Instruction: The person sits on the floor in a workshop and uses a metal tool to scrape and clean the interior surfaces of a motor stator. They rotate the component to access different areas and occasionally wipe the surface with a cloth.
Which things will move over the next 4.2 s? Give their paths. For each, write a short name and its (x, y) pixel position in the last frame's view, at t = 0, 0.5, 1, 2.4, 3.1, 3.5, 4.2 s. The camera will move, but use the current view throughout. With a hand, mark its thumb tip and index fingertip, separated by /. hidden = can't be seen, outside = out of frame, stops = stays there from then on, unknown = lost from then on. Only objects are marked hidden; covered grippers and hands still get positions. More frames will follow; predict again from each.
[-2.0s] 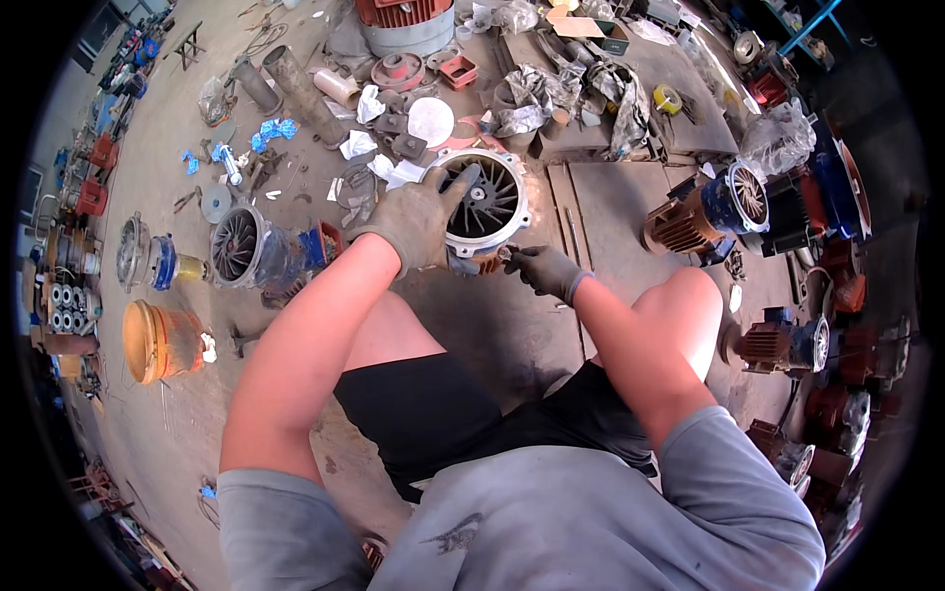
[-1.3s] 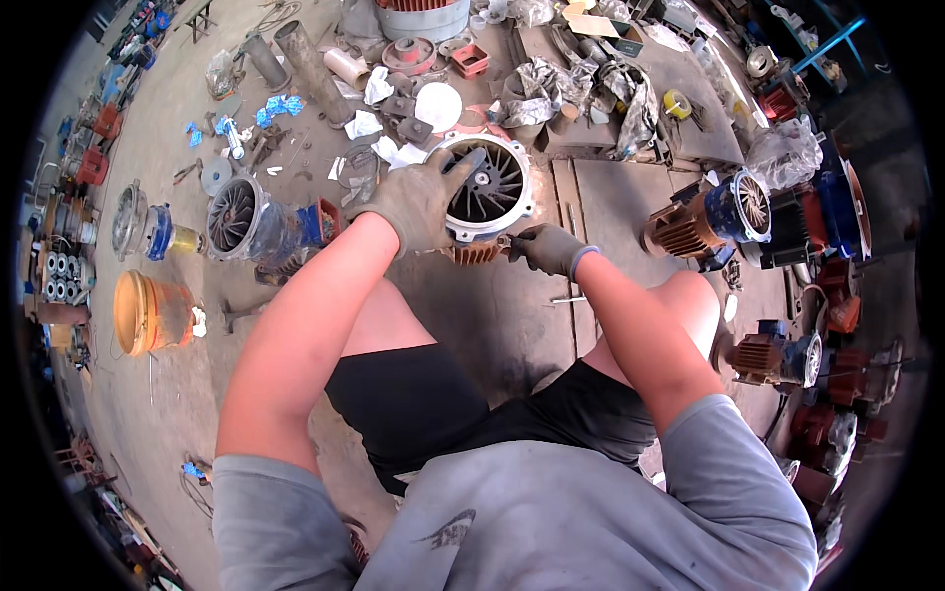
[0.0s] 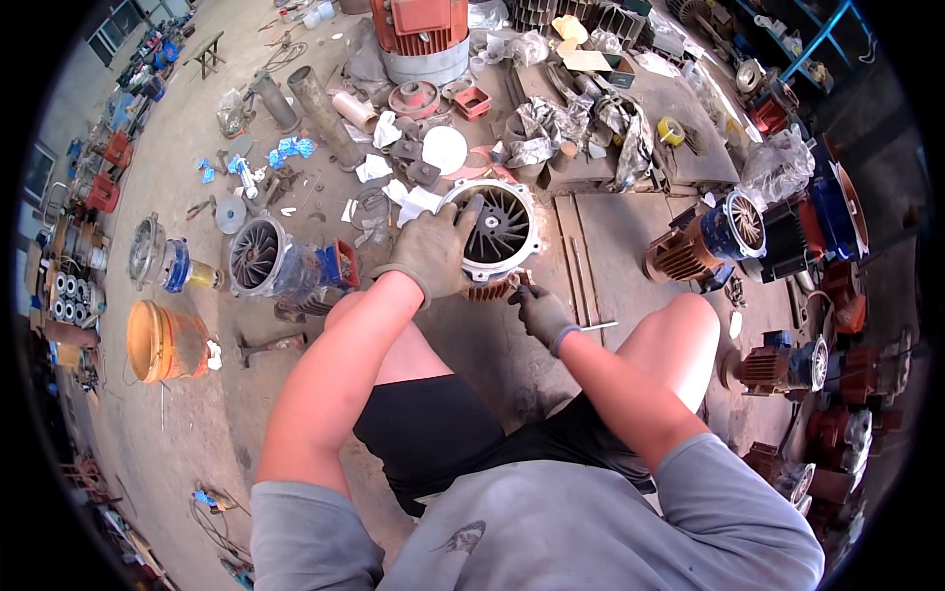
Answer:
right hand: (518, 287)/(511, 301) (520, 290)/(513, 295) (524, 285)/(527, 297) (514, 283)/(518, 305) (512, 287)/(508, 311) (515, 280)/(530, 305) (512, 280)/(527, 307)

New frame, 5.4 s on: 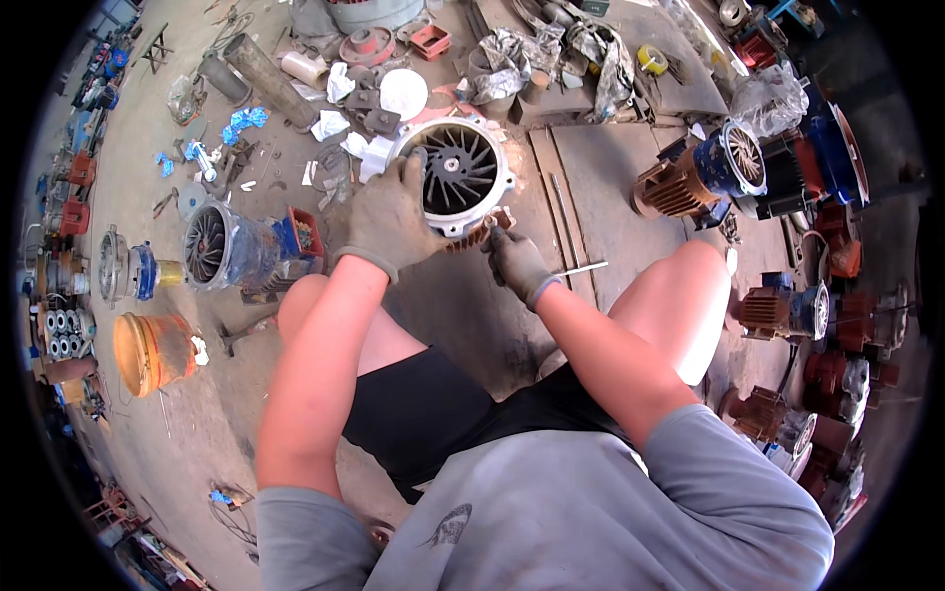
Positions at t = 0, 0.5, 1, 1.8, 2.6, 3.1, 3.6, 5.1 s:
small metal hand tool: (493, 229) (501, 215) (501, 225) (520, 242) (506, 241) (497, 241) (514, 210) (511, 202)
left hand: (457, 230)/(410, 157) (461, 231)/(411, 161) (464, 226)/(409, 156) (467, 223)/(408, 163) (417, 222)/(433, 124) (479, 225)/(414, 140) (450, 233)/(426, 132) (431, 223)/(447, 128)
right hand: (492, 223)/(484, 250) (491, 214)/(518, 239) (490, 229)/(507, 237) (531, 252)/(541, 253) (532, 427)/(532, 417) (493, 248)/(493, 259) (511, 213)/(524, 233) (505, 207)/(522, 224)

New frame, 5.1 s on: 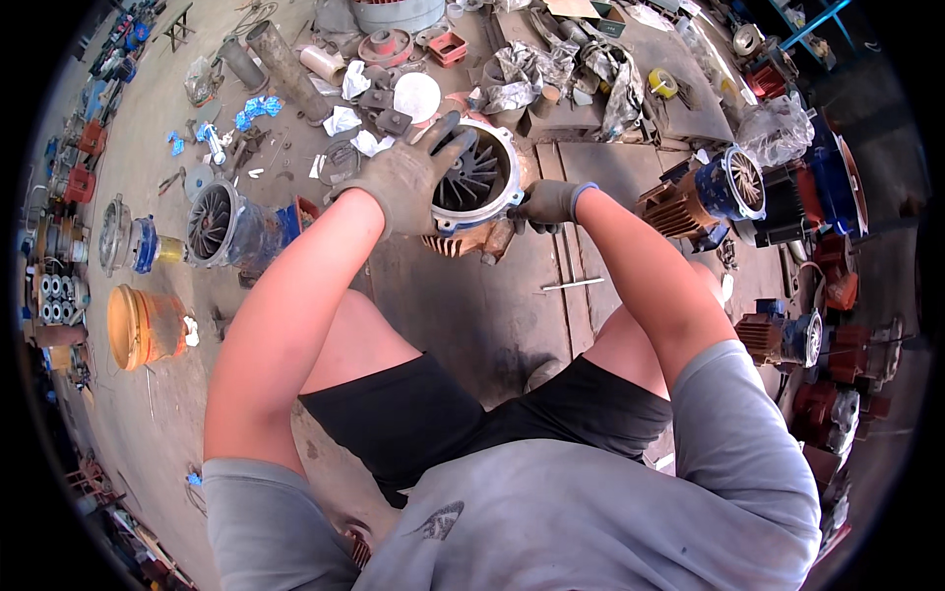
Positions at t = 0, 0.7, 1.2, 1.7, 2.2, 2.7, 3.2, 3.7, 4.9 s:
small metal hand tool: (515, 211) (505, 235) (520, 211) (505, 241) (518, 216) (518, 217) (514, 220) (512, 221) (568, 200)
left hand: (436, 222)/(461, 131) (450, 215)/(451, 125) (451, 226)/(448, 137) (442, 228)/(447, 141) (446, 224)/(448, 134) (447, 227)/(448, 137) (439, 220)/(436, 135) (437, 221)/(442, 134) (491, 213)/(432, 144)
right hand: (510, 215)/(525, 234) (508, 232)/(505, 237) (514, 213)/(527, 229) (505, 242)/(499, 245) (510, 218)/(526, 235) (509, 219)/(529, 233) (508, 219)/(521, 225) (508, 221)/(520, 239) (566, 198)/(568, 204)

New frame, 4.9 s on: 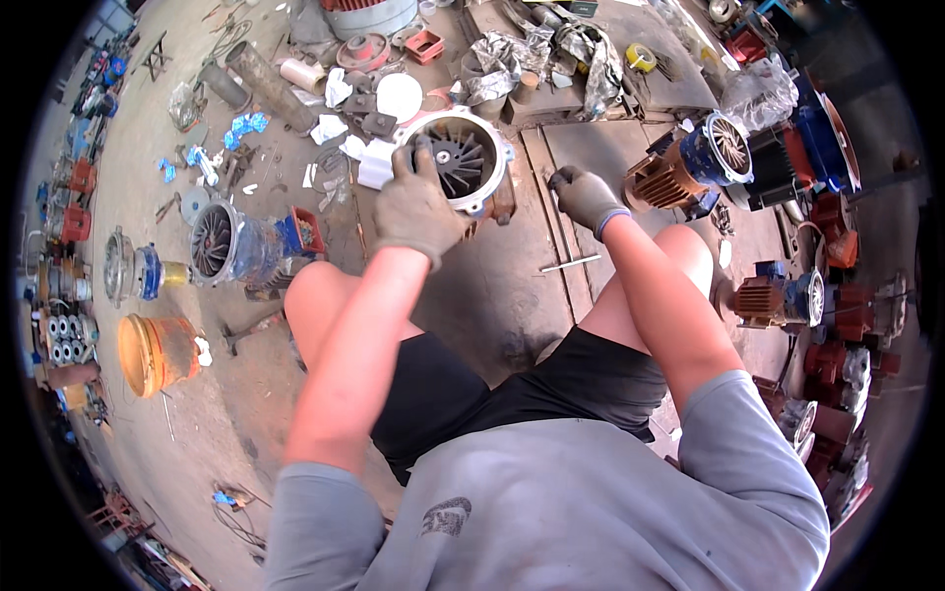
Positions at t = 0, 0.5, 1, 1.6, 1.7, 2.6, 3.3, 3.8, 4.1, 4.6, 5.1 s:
small metal hand tool: (554, 182) (486, 232) (486, 230) (477, 241) (478, 241) (479, 237) (474, 239) (476, 241) (483, 229) (481, 230) (472, 240)
left hand: (478, 202)/(415, 143) (439, 224)/(429, 134) (449, 213)/(425, 136) stops
right hand: (552, 180)/(554, 186) (490, 234)/(489, 246) (487, 233)/(490, 247) (477, 243)/(472, 251) (477, 242)/(474, 252) (479, 237)/(479, 252) (479, 238)/(473, 252) (477, 241)/(473, 258) (480, 228)/(492, 250) (478, 226)/(491, 254) (471, 238)/(460, 257)

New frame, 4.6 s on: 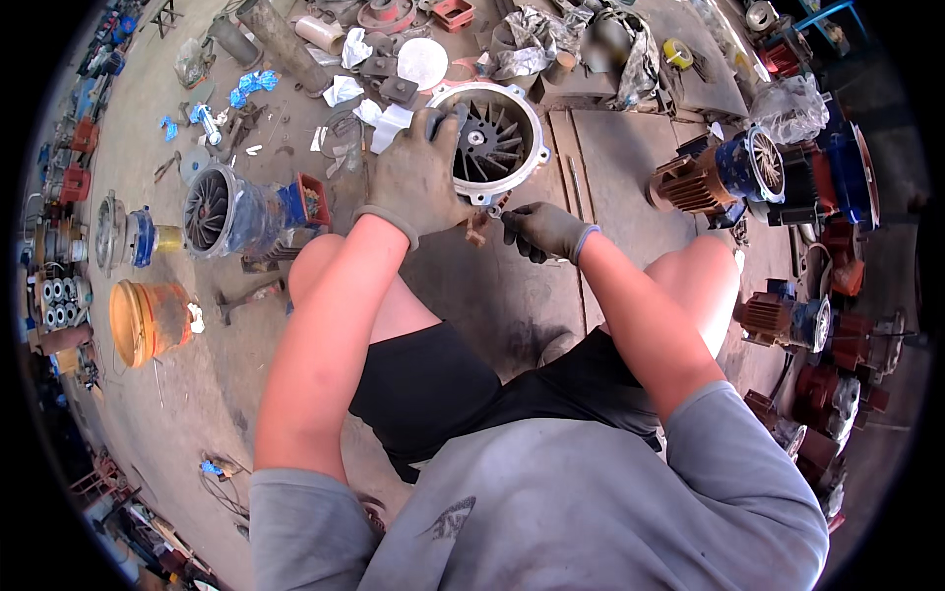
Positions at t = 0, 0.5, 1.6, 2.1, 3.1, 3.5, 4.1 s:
small metal hand tool: (503, 216) (493, 226) (500, 218) (495, 222) (593, 144) (579, 145) (576, 151)
left hand: (479, 202)/(443, 120) (479, 200)/(442, 116) (478, 200)/(442, 118) (475, 196)/(436, 119) (454, 168)/(474, 104) (441, 168)/(466, 112) (483, 164)/(506, 106)
right hand: (501, 212)/(512, 243) (492, 224)/(479, 243) (498, 213)/(503, 243) (497, 231)/(492, 241) (596, 150)/(584, 175) (581, 152)/(575, 173) (578, 160)/(573, 178)

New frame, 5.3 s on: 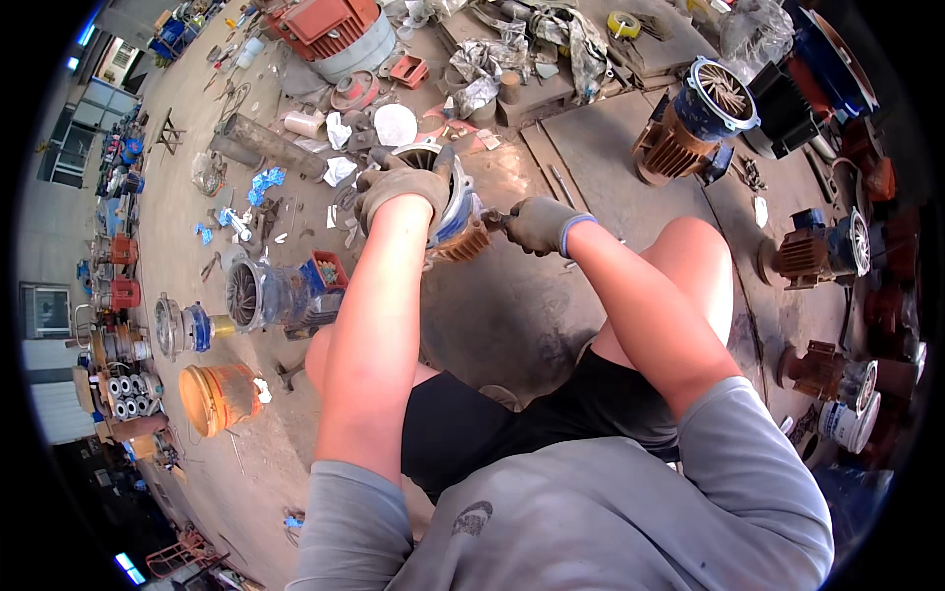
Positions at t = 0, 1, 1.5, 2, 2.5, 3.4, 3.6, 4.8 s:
motor with silver impeller housing: (437, 202) (427, 200) (424, 199) (429, 203) (433, 202) (434, 194) (433, 196) (422, 188)
small metal hand tool: (496, 219) (494, 222) (489, 226) (506, 212) (483, 255) (506, 231) (503, 239) (452, 110)
left hand: (442, 157)/(369, 156) (443, 245)/(385, 187) (437, 247)/(377, 191) (470, 231)/(401, 201) (418, 246)/(422, 157) (455, 233)/(393, 175) (461, 231)/(395, 172) (520, 261)/(487, 221)
right hand: (513, 231)/(522, 245) (491, 219)/(501, 242) (487, 225)/(490, 250) (503, 224)/(506, 230) (479, 255)/(484, 271) (500, 230)/(507, 243) (498, 239)/(504, 251) (454, 124)/(449, 123)

